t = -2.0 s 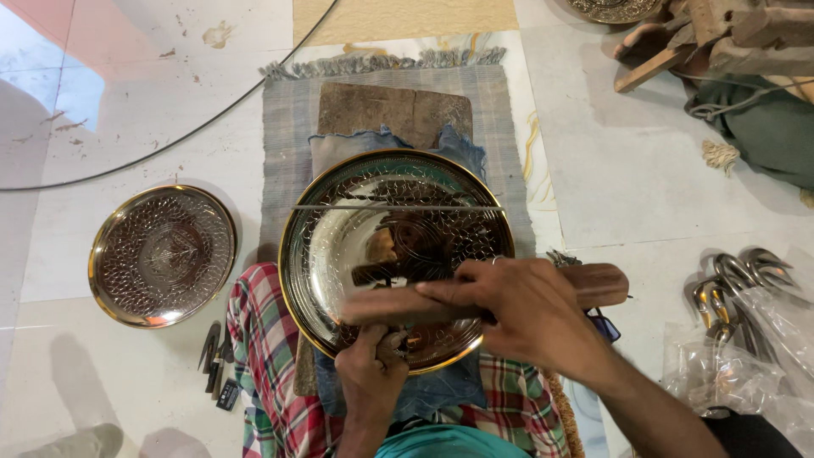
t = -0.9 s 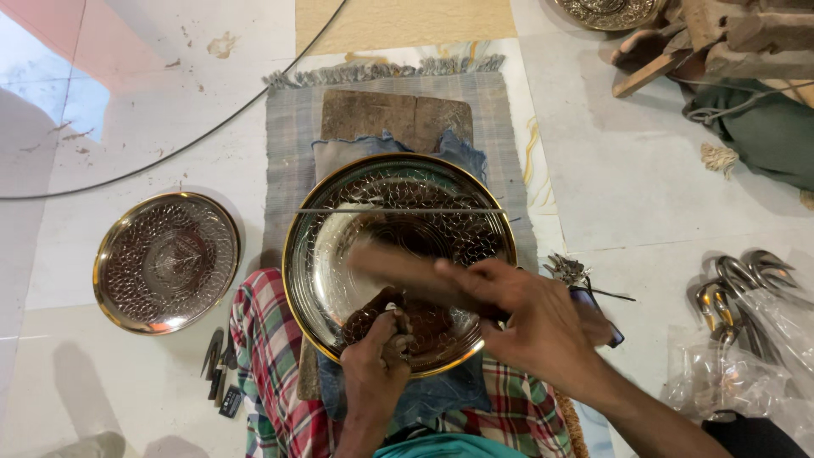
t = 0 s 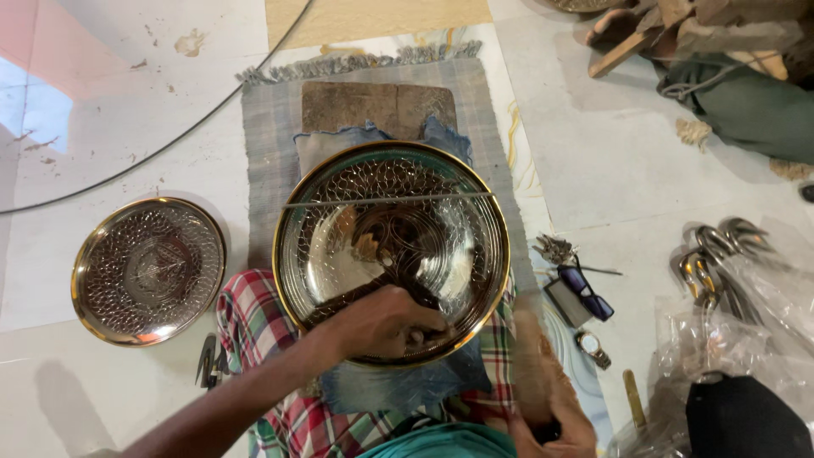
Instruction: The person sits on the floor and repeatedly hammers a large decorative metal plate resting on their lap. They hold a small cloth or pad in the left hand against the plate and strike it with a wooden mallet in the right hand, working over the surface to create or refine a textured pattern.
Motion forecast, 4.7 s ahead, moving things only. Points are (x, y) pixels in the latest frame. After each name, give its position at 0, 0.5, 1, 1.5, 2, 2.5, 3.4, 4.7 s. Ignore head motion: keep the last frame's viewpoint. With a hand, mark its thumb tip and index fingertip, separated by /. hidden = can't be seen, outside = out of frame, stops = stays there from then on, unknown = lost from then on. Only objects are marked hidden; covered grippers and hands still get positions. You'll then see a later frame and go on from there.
wooden mallet stick: (534, 382) (524, 427) (508, 404) (491, 394) (512, 377) (473, 302) (497, 295) (539, 410)
small metal chisel: (435, 335) (428, 356) (430, 337) (431, 342) (420, 315) (393, 300) (399, 324) (432, 348)
left hand: (422, 337)/(445, 332) (411, 342)/(434, 357) (409, 329)/(437, 340) (420, 328)/(434, 340) (405, 322)/(432, 312) (394, 327)/(400, 305) (400, 327)/(411, 312) (411, 339)/(438, 349)
right hand: (522, 417)/(519, 374) (503, 446)/(513, 402) (494, 429)/(519, 382) (500, 433)/(523, 390) (500, 404)/(522, 354) (489, 330)/(471, 276) (516, 313)/(459, 258) (514, 435)/(535, 389)

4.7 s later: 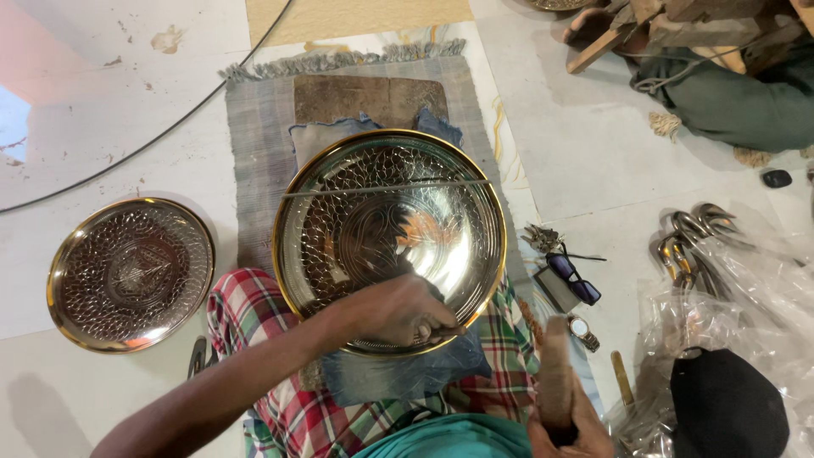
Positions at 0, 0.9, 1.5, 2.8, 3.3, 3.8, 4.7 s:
wooden mallet stick: (555, 388) (505, 393) (543, 370) (495, 272) (466, 222) (506, 266) (565, 371)
small metal chisel: (448, 331) (440, 343) (454, 320) (410, 280) (409, 279) (427, 291) (452, 313)
left hand: (426, 324)/(454, 332) (422, 333)/(444, 347) (443, 311)/(465, 320) (414, 307)/(419, 282) (415, 300)/(420, 287) (419, 309)/(438, 288) (420, 320)/(443, 315)
right hand: (531, 414)/(549, 368) (515, 419)/(532, 375) (526, 404)/(554, 359) (519, 310)/(488, 249) (512, 252)/(440, 211) (539, 287)/(499, 232) (536, 417)/(546, 363)

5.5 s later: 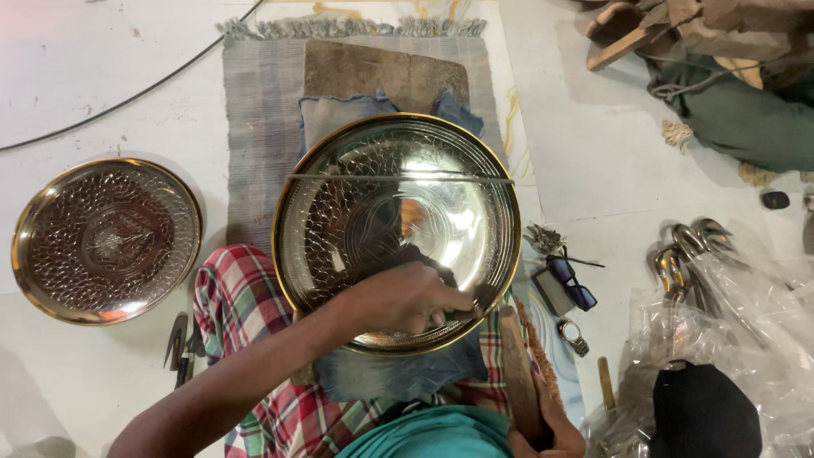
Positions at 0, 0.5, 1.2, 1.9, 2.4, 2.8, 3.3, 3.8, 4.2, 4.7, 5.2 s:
wooden mallet stick: (523, 384) (551, 373) (537, 253) (542, 245) (539, 262) (549, 284) (559, 330) (536, 315) (518, 249) (526, 245) (561, 313)
small metal chisel: (463, 314) (473, 314) (440, 289) (424, 293) (432, 304) (448, 302) (472, 303) (438, 286) (444, 285) (457, 283) (471, 296)
left hand: (427, 312)/(471, 312) (445, 313)/(470, 309) (428, 310)/(437, 286) (425, 306)/(430, 293) (428, 309)/(442, 286) (439, 320)/(459, 292) (454, 315)/(481, 308) (439, 307)/(451, 283) (442, 303)/(448, 287) (447, 306)/(464, 289) (456, 311)/(476, 297)
right hand: (517, 424)/(539, 374) (537, 402)/(554, 357) (573, 298)/(511, 248) (563, 279)/(492, 216) (558, 286)/(501, 230) (562, 312)/(527, 252) (565, 362)/(573, 301) (536, 358)/(539, 298) (547, 284)/(506, 220) (566, 285)/(514, 228) (580, 338)/(587, 281)

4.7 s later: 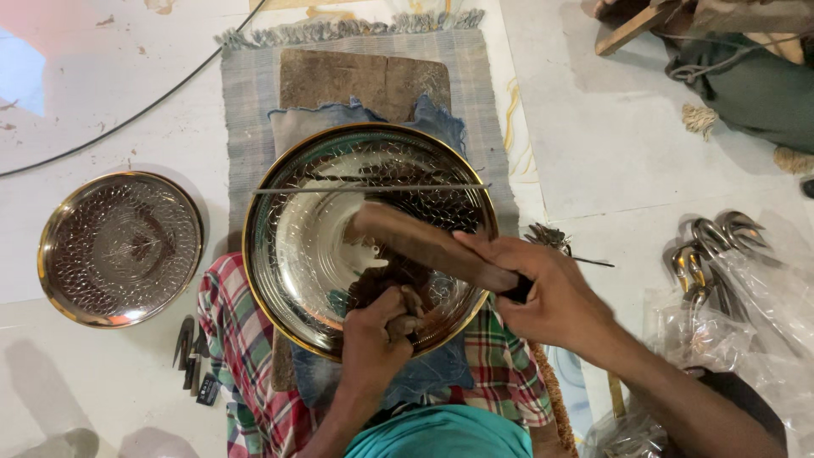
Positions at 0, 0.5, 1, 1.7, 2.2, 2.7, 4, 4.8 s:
wooden mallet stick: (468, 263) (512, 331) (522, 377) (540, 354) (500, 325) (469, 280) (509, 377) (519, 354)
small metal chisel: (408, 299) (427, 311) (439, 323) (434, 317) (402, 296) (407, 298) (444, 313) (442, 301)
left hand: (399, 322)/(415, 306) (412, 326)/(431, 313) (411, 329)/(441, 324) (410, 322)/(437, 316) (392, 317)/(406, 302) (399, 316)/(406, 286) (420, 325)/(449, 315) (412, 319)/(450, 306)
right hand: (511, 305)/(455, 247) (532, 358)/(538, 299) (519, 420)/(535, 364) (525, 395)/(534, 340) (528, 365)/(505, 300) (491, 317)/(465, 249) (511, 421)/(523, 366) (531, 387)/(542, 331)

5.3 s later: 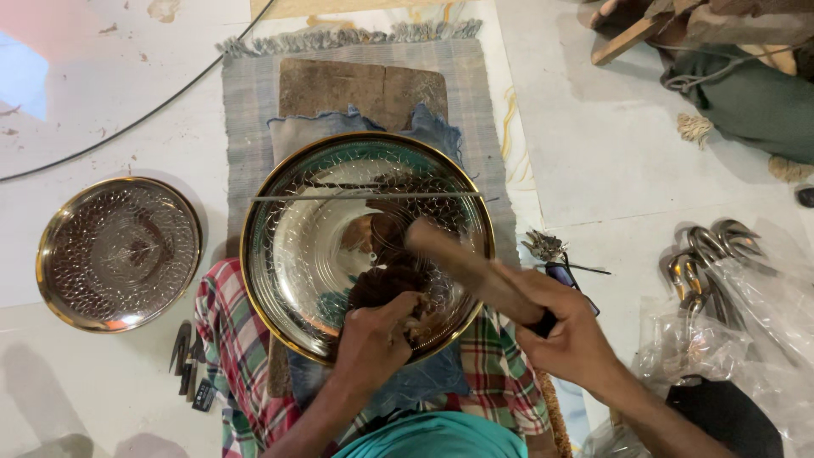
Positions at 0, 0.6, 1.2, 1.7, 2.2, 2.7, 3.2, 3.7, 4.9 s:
wooden mallet stick: (499, 289) (508, 300) (507, 380) (498, 358) (490, 274) (456, 283) (444, 269) (476, 279) (511, 381)
small metal chisel: (418, 307) (386, 299) (438, 332) (430, 317) (394, 309) (379, 311) (378, 311) (393, 308) (430, 311)
left hand: (398, 328)/(415, 304) (388, 313)/(406, 298) (396, 327)/(446, 326) (404, 330)/(439, 316) (383, 342)/(386, 300) (376, 332)/(376, 307) (378, 326)/(380, 310) (389, 335)/(395, 305) (394, 322)/(441, 307)
right hand: (518, 337)/(480, 272) (509, 345)/(511, 282) (501, 415)/(518, 364) (510, 390)/(528, 344) (514, 319)/(470, 259) (482, 318)/(418, 254) (471, 302)/(390, 241) (505, 318)/(440, 255) (495, 409)/(522, 364)

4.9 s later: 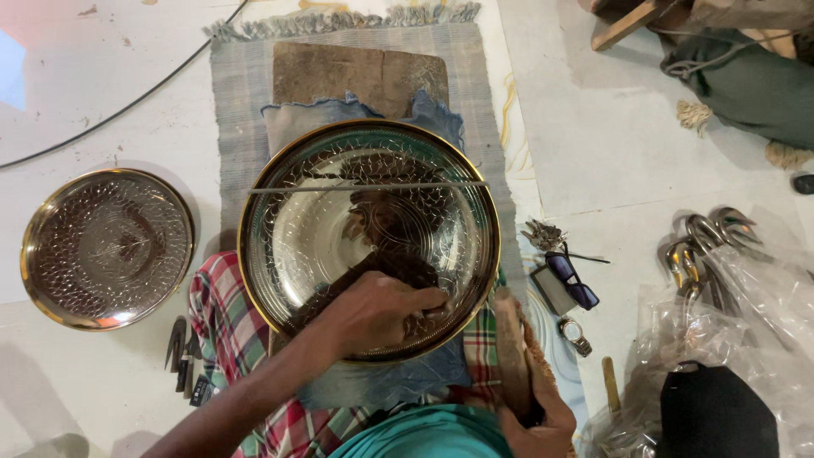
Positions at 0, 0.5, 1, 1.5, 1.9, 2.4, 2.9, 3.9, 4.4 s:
wooden mallet stick: (516, 371) (503, 379) (502, 341) (488, 271) (472, 268) (468, 259) (477, 262) (519, 336) (515, 293)
small metal chisel: (436, 303) (445, 331) (435, 292) (393, 300) (381, 302) (385, 301) (402, 296) (430, 292) (389, 305)
left hand: (400, 315)/(448, 299) (412, 321)/(445, 324) (416, 312)/(434, 300) (387, 329)/(385, 293) (376, 322)/(383, 297) (384, 312)/(387, 290) (399, 327)/(397, 290) (381, 308)/(434, 287) (382, 320)/(387, 278)
right hand: (500, 399)/(527, 354) (506, 395)/(536, 371) (518, 376)/(529, 324) (526, 313)/(463, 258) (506, 304)/(434, 230) (508, 297)/(425, 233) (515, 302)/(442, 241) (506, 375)/(527, 322) (529, 327)/(484, 262)

